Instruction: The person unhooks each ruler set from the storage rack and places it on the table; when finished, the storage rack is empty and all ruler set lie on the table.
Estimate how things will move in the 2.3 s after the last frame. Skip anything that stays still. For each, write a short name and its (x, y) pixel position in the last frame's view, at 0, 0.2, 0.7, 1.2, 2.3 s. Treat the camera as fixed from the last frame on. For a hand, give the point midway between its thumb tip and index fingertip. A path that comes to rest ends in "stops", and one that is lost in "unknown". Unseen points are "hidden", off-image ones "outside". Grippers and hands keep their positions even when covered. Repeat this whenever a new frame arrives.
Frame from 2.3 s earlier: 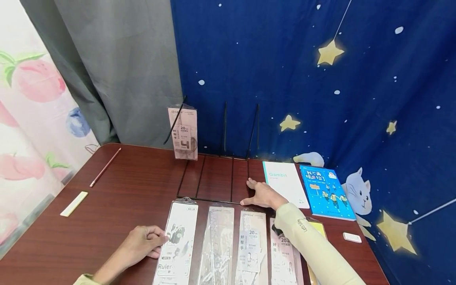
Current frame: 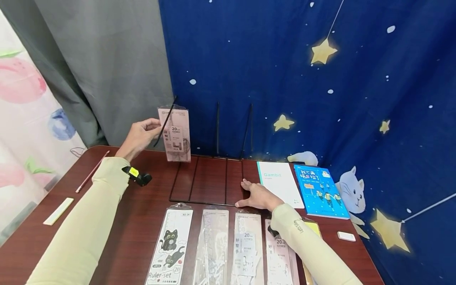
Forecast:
pink packaged ruler set: (175, 135) (175, 136) (171, 150) (167, 164) hidden
left hand: (161, 126) (161, 128) (155, 138) (152, 154) unknown

